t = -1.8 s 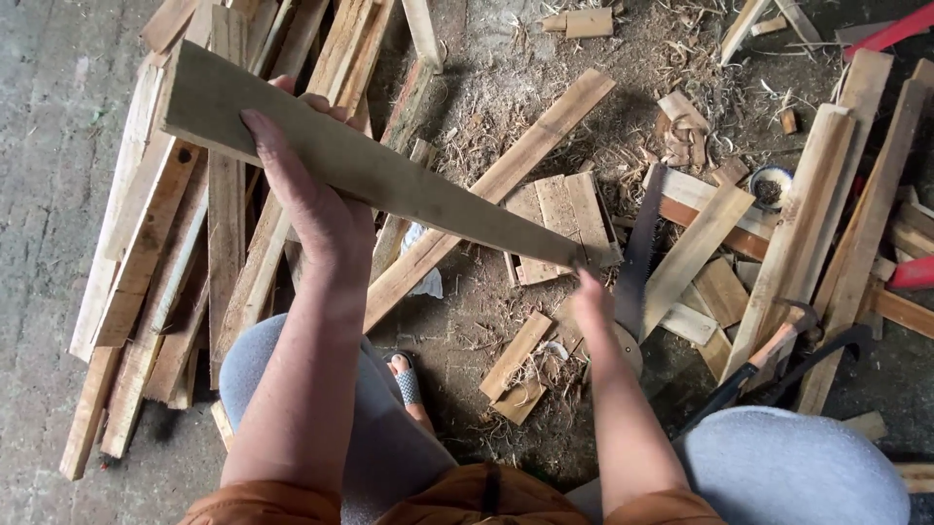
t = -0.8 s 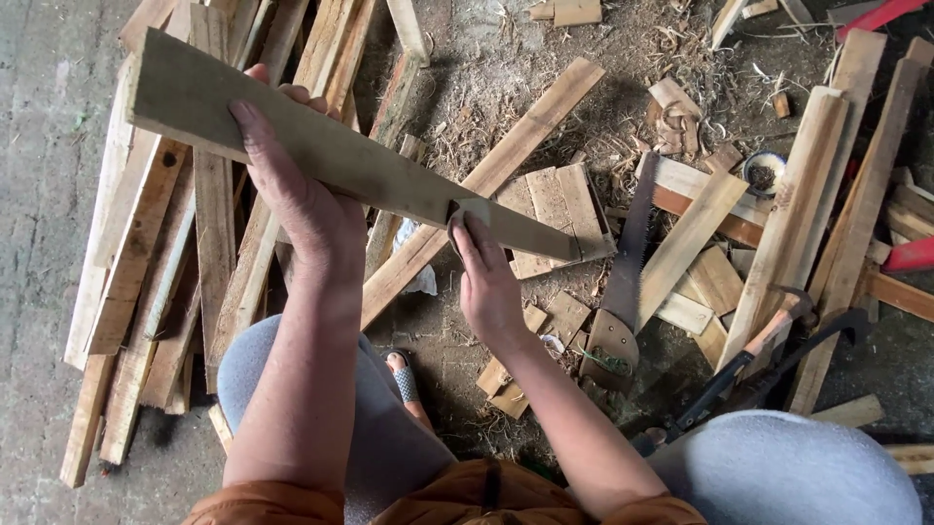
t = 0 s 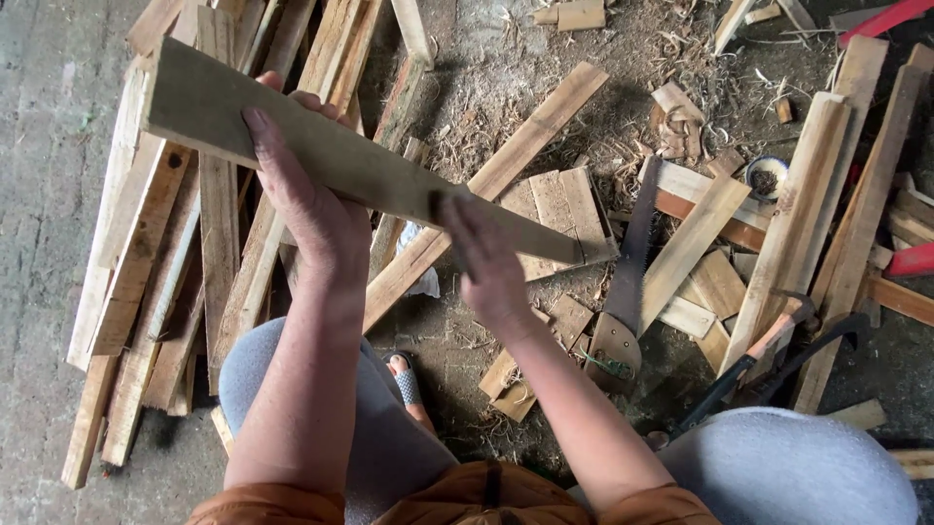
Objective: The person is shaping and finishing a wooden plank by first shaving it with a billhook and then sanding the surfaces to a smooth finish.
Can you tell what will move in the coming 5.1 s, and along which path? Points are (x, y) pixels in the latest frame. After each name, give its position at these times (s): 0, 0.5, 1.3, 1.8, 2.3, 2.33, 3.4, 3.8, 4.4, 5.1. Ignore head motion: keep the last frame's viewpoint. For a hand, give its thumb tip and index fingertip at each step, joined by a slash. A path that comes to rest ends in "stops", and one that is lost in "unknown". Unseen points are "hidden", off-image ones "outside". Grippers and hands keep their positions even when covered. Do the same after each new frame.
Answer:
piece of sandpaper: (452, 213) (569, 236) (458, 225) (491, 208) (541, 237) (518, 225) (508, 224) (588, 255) (586, 257) (519, 208)
left hand: (264, 123)/(273, 75) (266, 122)/(280, 83) (264, 118)/(271, 77) (273, 119)/(274, 77) (272, 113)/(276, 71) (272, 114)/(275, 73) (269, 113)/(270, 73) (261, 114)/(263, 75) (279, 108)/(279, 67) (297, 113)/(308, 61)
right hand: (468, 245)/(445, 200) (569, 253)/(566, 203) (456, 257)/(451, 222) (492, 249)/(493, 199) (532, 258)/(534, 248) (516, 254)/(517, 240) (516, 259)/(507, 226) (581, 286)/(583, 270) (581, 283)/(586, 274) (515, 222)/(520, 192)

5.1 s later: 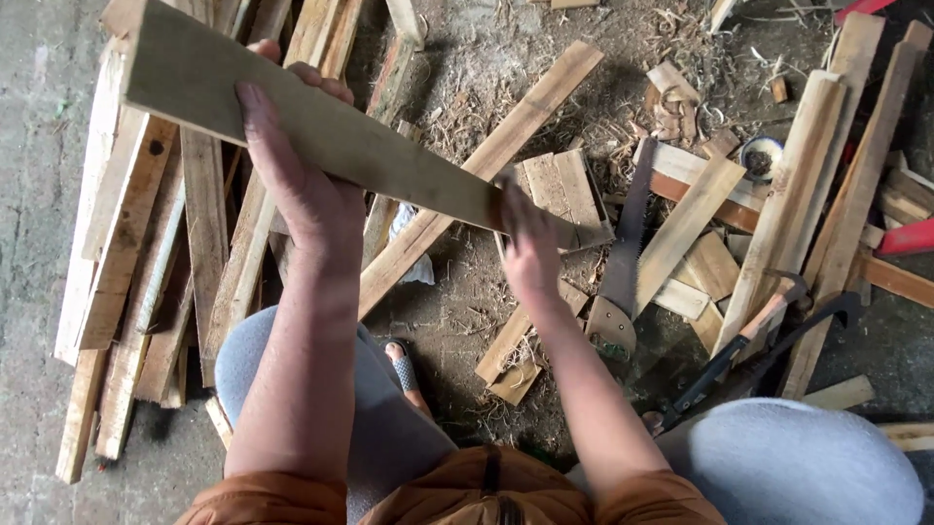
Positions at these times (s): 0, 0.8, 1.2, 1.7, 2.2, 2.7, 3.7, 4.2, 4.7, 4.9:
long wooden plank: (353, 147) (334, 147) (340, 156) (339, 141) (354, 151) (350, 133) (330, 168) (327, 161) stops
piece of sandpaper: (506, 194) (562, 243) (501, 220) (561, 221) (566, 191) (573, 212) (539, 236) (533, 231) (526, 218) (564, 239)
left hand: (263, 101)/(274, 45) (227, 94)/(241, 43) (241, 100)/(247, 49) (235, 106)/(223, 58) (275, 121)/(292, 81) (249, 105)/(276, 48) (224, 147)/(224, 64) (207, 159)/(253, 49) (201, 169)/(247, 57) (225, 150)/(262, 52)
right hand: (504, 209)/(507, 177) (572, 277)/(568, 258) (513, 249)/(500, 208) (564, 252)/(563, 239) (562, 216)/(568, 177) (573, 234)/(579, 202) (540, 258)/(537, 222) (533, 256)/(532, 217) (518, 223)/(526, 203) (562, 259)/(560, 264)

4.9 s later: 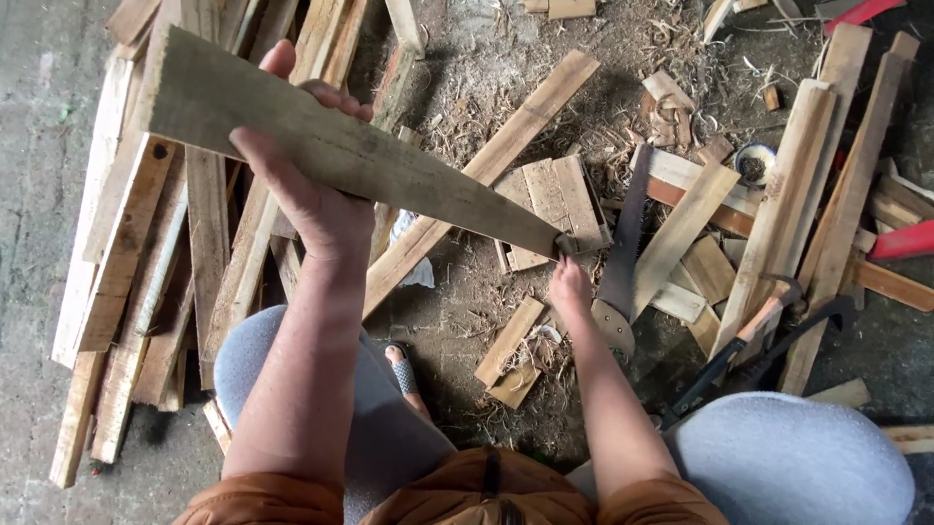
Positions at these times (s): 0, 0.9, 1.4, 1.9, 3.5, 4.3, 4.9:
long wooden plank: (353, 157) (366, 156) (352, 154) (346, 155) hidden (378, 133) (350, 153)
piece of sandpaper: (565, 245) (559, 227) (562, 221) (552, 236) (575, 245) stops
left hand: (253, 141)/(289, 50) (290, 124)/(314, 53) (268, 117)/(279, 51) (258, 113)/(265, 52) unknown
right hand: (561, 265)/(559, 270) (552, 226)/(550, 207) (554, 246)/(550, 254) (555, 264)/(553, 259) (728, 451)/(743, 424) (529, 344)/(520, 326) (571, 306)/(586, 281)

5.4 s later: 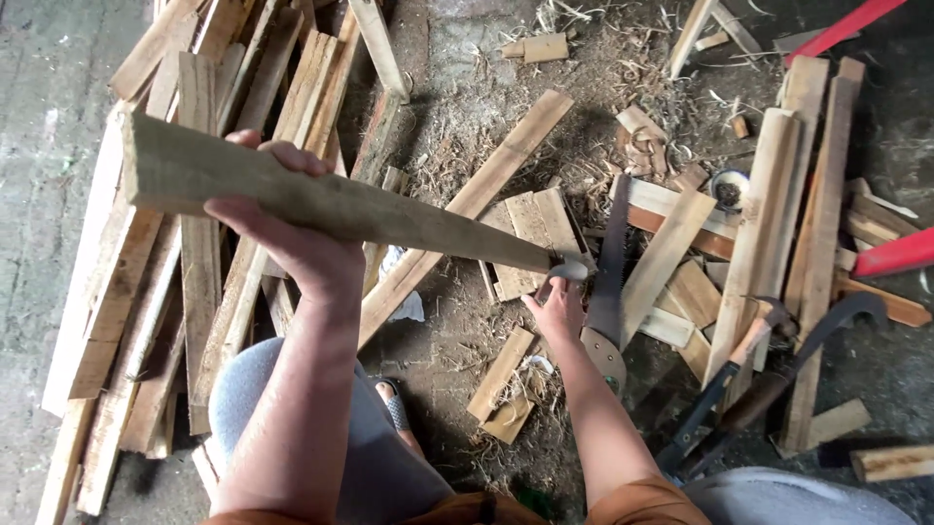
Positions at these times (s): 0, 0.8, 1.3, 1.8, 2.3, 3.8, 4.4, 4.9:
long wooden plank: (343, 209) (328, 206) (329, 198) (327, 193) stops
piece of sandpaper: (568, 270) (571, 271) (439, 213) (526, 242) (484, 224) (543, 239) (512, 237) (488, 248)
left hand: (217, 210)/(252, 140) (209, 203)/(246, 138) (212, 199)/(251, 127) (208, 198)/(249, 124) (206, 198)/(243, 121) (210, 198)/(270, 108) (209, 195)/(254, 110) (213, 200)/(265, 113)
right hand: (524, 298)/(551, 285) (564, 283)/(568, 283) (444, 263)/(444, 229) (522, 264)/(515, 250) (488, 255)/(480, 232) (552, 255)/(552, 256) (512, 269)/(512, 256) (490, 261)/(491, 253)

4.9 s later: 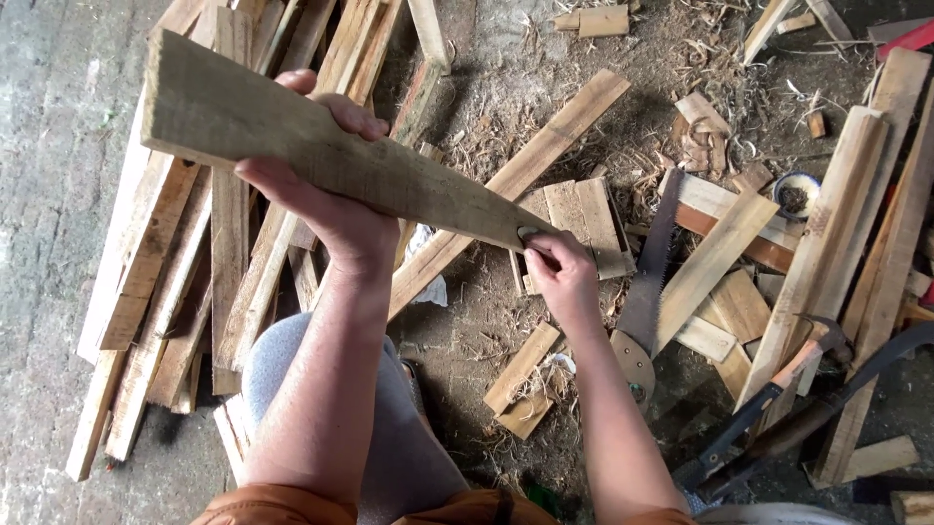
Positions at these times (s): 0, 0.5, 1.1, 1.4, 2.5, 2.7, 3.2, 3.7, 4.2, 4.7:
long wooden plank: (365, 171) (362, 155) (373, 163) (377, 158) (376, 157) (379, 159) (363, 164) (376, 147) (369, 143) (375, 138)
piece of sandpaper: (531, 239) (521, 213) (499, 206) (582, 243) (563, 243) (527, 222) (622, 242) (534, 211) (521, 208) (526, 193)
left hand: (249, 173)/(308, 78) (272, 167)/(326, 75) (265, 171)/(324, 81) (261, 163)/(286, 75) (257, 159)/(257, 70) (258, 160)/(280, 72) (257, 153)/(275, 57) (300, 122)/(279, 94) (293, 121)/(248, 97) (311, 102)/(275, 64)
right hand: (529, 251)/(531, 242) (522, 228)/(517, 202) (509, 224)/(500, 191) (564, 242)/(566, 227) (560, 254)/(554, 241) (526, 242)/(525, 227) (624, 251)/(632, 227) (530, 227)/(535, 202) (528, 221)/(518, 193) (534, 208)/(521, 188)

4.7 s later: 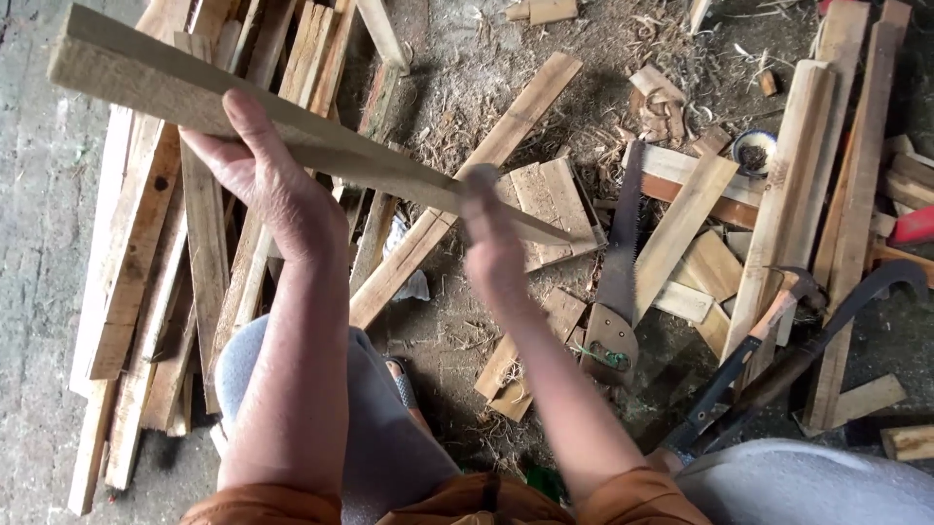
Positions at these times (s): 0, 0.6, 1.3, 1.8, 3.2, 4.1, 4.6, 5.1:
long wooden plank: (311, 143) (321, 134) (320, 132) (324, 146) (332, 166) (330, 155) stops
piece of sandpaper: (480, 185) (587, 243) (541, 247) (524, 234) (525, 232) (465, 220) (469, 212) (466, 212)
left hand: (238, 114)/(205, 83) (245, 108)/(255, 67) (306, 133)/(297, 88) (315, 131)/(303, 85) (304, 126)/(290, 114) (313, 125)/(295, 111) (313, 130)/(317, 108) (309, 130)/(306, 111)
right hand: (489, 198)/(476, 181) (589, 258)/(601, 238) (538, 250)/(538, 231) (517, 235)/(515, 218) (516, 253)/(514, 230) (476, 242)/(462, 216) stops

